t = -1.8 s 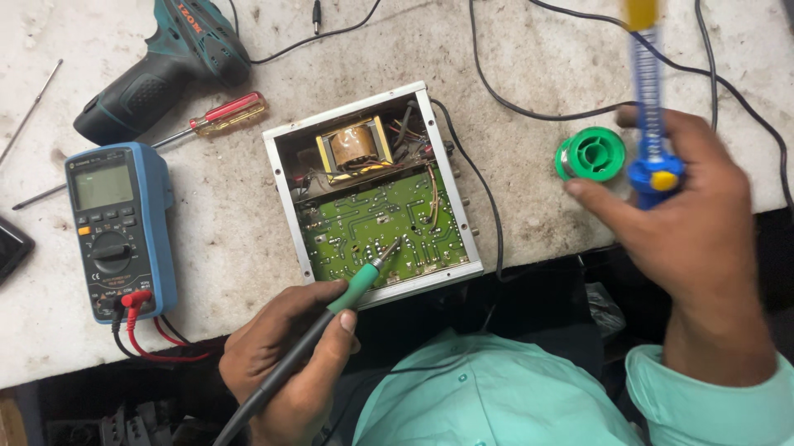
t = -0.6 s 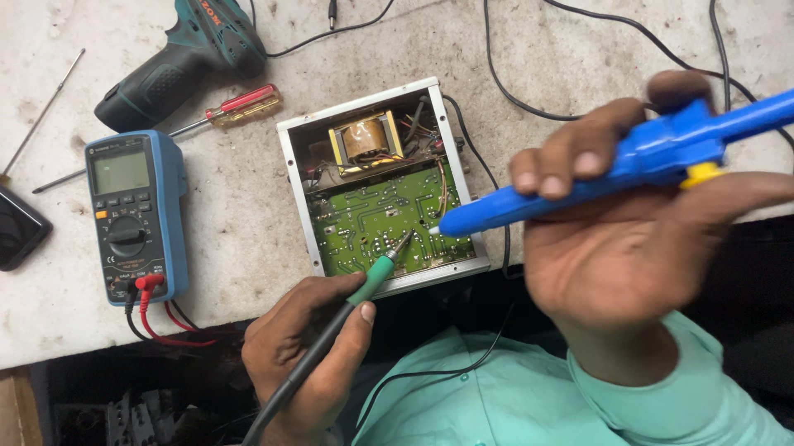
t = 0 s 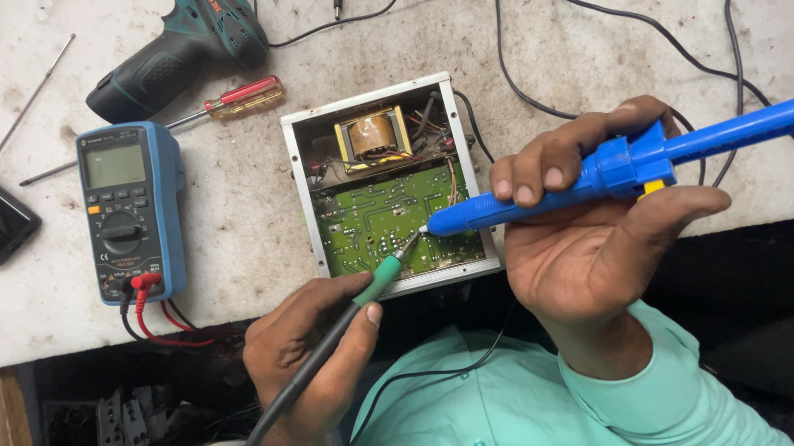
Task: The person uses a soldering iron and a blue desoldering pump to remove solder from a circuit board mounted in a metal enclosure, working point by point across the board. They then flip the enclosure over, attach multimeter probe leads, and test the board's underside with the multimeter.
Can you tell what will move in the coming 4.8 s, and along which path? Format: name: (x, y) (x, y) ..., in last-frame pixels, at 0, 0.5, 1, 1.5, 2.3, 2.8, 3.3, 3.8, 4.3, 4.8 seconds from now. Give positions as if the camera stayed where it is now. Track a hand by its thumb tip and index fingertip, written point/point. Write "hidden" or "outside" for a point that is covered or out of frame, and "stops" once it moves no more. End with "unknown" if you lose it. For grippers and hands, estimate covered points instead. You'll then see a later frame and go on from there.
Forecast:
green-grip soldering iron: (380, 280) (383, 281) (256, 267) (509, 335) (378, 293) (389, 286) (388, 287) (387, 287) (387, 289) (347, 286)
blue desoldering pump: (614, 171) (611, 180) (712, 295) (491, 413) outside (774, 253) (765, 231) (631, 174) (622, 179) (747, 260)
left hand: (368, 309)/(360, 279) (371, 315)/(362, 282) (271, 360)/(250, 310) outside/(495, 393) (362, 323)/(354, 292) (380, 312)/(371, 281) (379, 316)/(371, 283) (379, 314)/(371, 284) (378, 315)/(371, 286) (337, 334)/(321, 295)
right hand: (726, 219)/(619, 146) (707, 228)/(602, 163) (607, 322)/(615, 281) (487, 409)/(494, 392) outside/(789, 245) outside/(754, 240) outside/(753, 215) (680, 248)/(643, 189) (636, 240)/(617, 197) (740, 266)/(720, 240)

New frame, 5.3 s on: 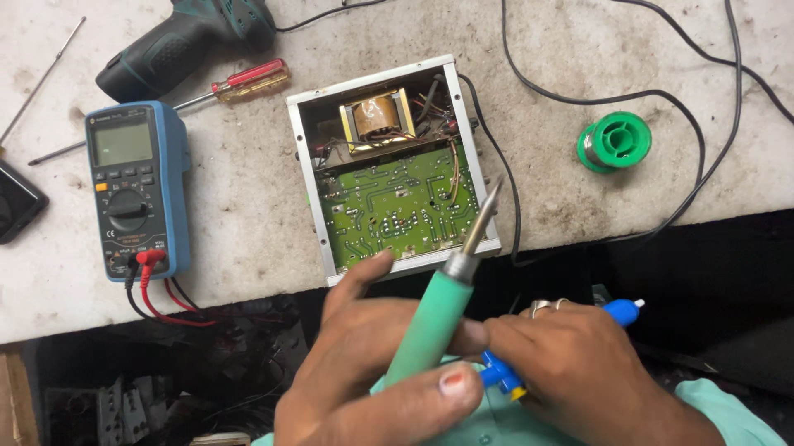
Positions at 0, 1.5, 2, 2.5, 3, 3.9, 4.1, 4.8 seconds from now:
green-grip soldering iron: (431, 330) (388, 269) (387, 269) (387, 269) (387, 270) (475, 321) (464, 326) (359, 266)
blue desoldering pump: (500, 369) (761, 197) (671, 166) (631, 170) (629, 186) (458, 413) (454, 412) (761, 248)
left hand: (449, 409)/(437, 387) (373, 296)/(366, 271) (369, 297)/(366, 270) (368, 296)/(365, 270) (369, 299)/(366, 274) outside/(453, 379) (466, 422)/(487, 344) (346, 294)/(333, 269)
right hand: (506, 376)/(495, 349) (774, 264)/(745, 165) (719, 244)/(686, 151) (692, 252)/(641, 168) (689, 258)/(616, 187) (470, 410)/(461, 388) (472, 414)/(464, 396) (792, 321)/(756, 227)

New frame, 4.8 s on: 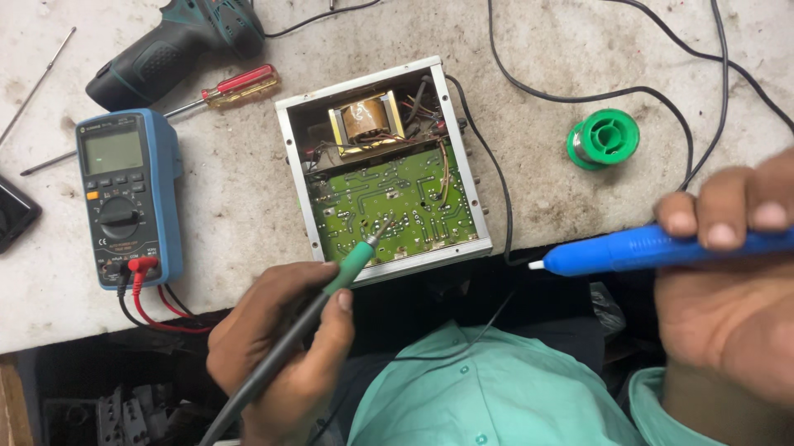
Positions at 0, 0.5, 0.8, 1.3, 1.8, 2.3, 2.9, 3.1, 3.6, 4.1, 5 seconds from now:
green-grip soldering iron: (350, 268) (367, 264) (370, 265) (371, 264) (371, 264) (355, 265) (343, 248) (315, 248) (408, 256) (380, 316) (363, 267)
blue desoldering pump: (744, 239) (683, 124) (627, 121) (587, 124) (554, 146) (716, 152) (758, 30) outside stops
green solder wire spool: (604, 139) (604, 139) (604, 139) (604, 139) (604, 139) (604, 139) (604, 139) (604, 139) (630, 207) (543, 377) (540, 209)
left hand: (337, 296)/(324, 271) (359, 294)/(344, 269) (362, 300)/(346, 270) (362, 299)/(350, 268) (364, 299)/(352, 268) (349, 298)/(336, 268) (350, 305)/(333, 261) (343, 316)/(327, 262) (481, 322)/(479, 294) (440, 389)/(435, 367) (361, 292)/(352, 259)
right hand: (779, 312)/(742, 219) (741, 204)/(687, 123) (705, 200)/(649, 121) (675, 179)/(603, 117) (607, 187)/(549, 130) (778, 206)/(678, 135) (723, 53)/outside (635, 110)/(678, 56) (593, 243)/(614, 187) (555, 426)/(524, 355) (488, 241)/(483, 217)

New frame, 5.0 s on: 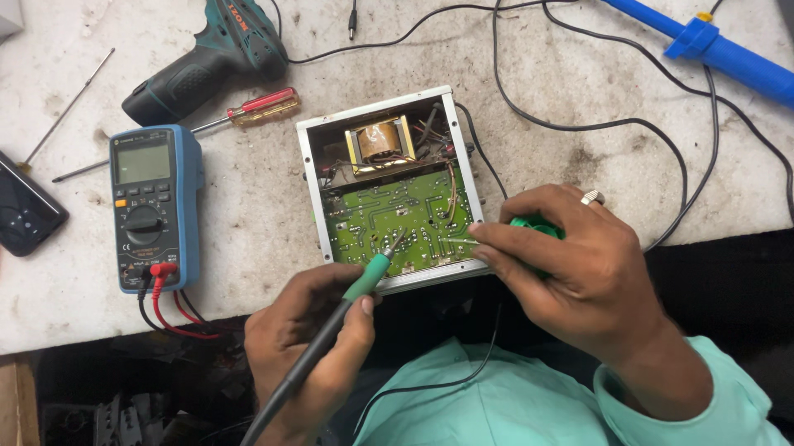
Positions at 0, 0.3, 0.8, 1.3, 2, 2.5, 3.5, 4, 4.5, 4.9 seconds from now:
green-grip soldering iron: (367, 279) (370, 275) (371, 276) (367, 272) (368, 272) (370, 272) (370, 276) (382, 276) stops
green solder wire spool: (533, 229) (512, 222) (503, 220) (501, 215) (495, 213) (491, 215) (534, 237) (538, 244) (505, 216) (494, 216)
left hand: (364, 302)/(357, 271) (365, 295)/(359, 267) (365, 298)/(362, 269) (361, 294)/(358, 264) (363, 294)/(359, 264) (363, 296)/(361, 264) (363, 301)/(362, 268) (376, 314)/(380, 274) stops
right hand: (486, 258)/(482, 235) (460, 243)/(461, 226) (455, 251)/(453, 232) (453, 247)/(452, 229) (450, 246)/(452, 231) (452, 250)/(451, 236) (484, 234)/(488, 214) (488, 241)/(493, 221) (464, 252)/(460, 232) (455, 253)/(453, 235)

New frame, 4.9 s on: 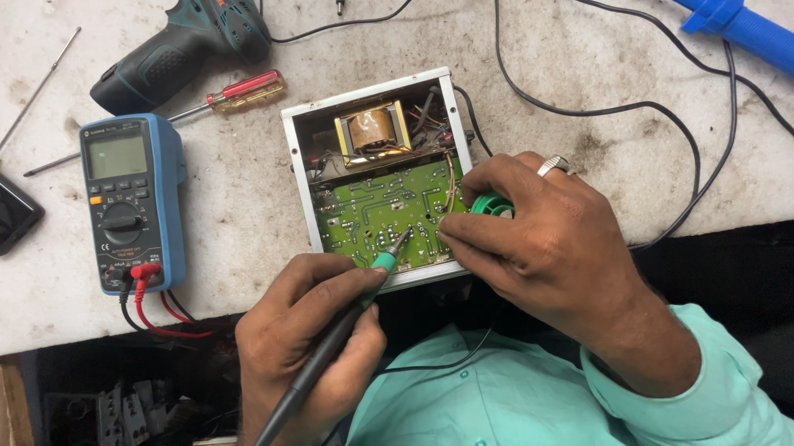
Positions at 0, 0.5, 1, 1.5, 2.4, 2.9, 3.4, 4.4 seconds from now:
green solder wire spool: (494, 207) (514, 198) (516, 207) (501, 203) (492, 201) (492, 201) (514, 235) (492, 208)
left hand: (368, 316)/(375, 272) (369, 317)/(373, 271) (373, 299)/(368, 264) (368, 286)/(363, 258) (364, 280)/(362, 253) (366, 280)/(363, 253) stops
right hand: (453, 247)/(450, 228) (466, 235)/(464, 216) (471, 241)/(466, 220) (458, 242)/(458, 226) (454, 239)/(456, 225) (452, 237)/(456, 221) (472, 238)/(478, 218) (455, 245)/(458, 228)

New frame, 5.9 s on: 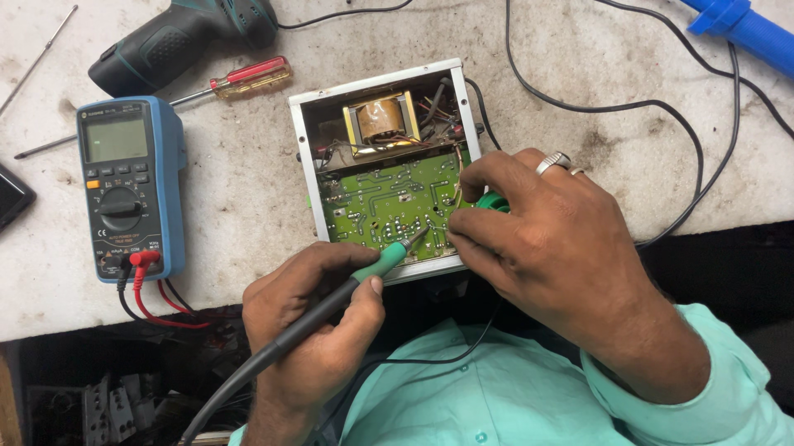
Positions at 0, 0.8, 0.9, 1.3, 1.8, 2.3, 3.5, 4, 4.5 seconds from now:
green-grip soldering iron: (382, 263) (382, 263) (383, 263) (379, 260) (383, 260) (347, 252) outside outside hidden
green solder wire spool: (493, 202) (487, 200) (487, 200) (492, 194) (482, 194) (598, 186) (614, 144) stops
left hand: (370, 282)/(366, 255) (370, 282)/(366, 255) (370, 282)/(366, 255) (368, 276)/(363, 251) (372, 278)/(367, 251) (342, 278)/(326, 251) (490, 312)/(506, 284) unknown
right hand: (456, 245)/(462, 227) (453, 242)/(458, 229) (453, 242)/(458, 229) (457, 235)/(463, 221) (448, 239)/(456, 225) (543, 186)/(553, 168) outside outside unknown

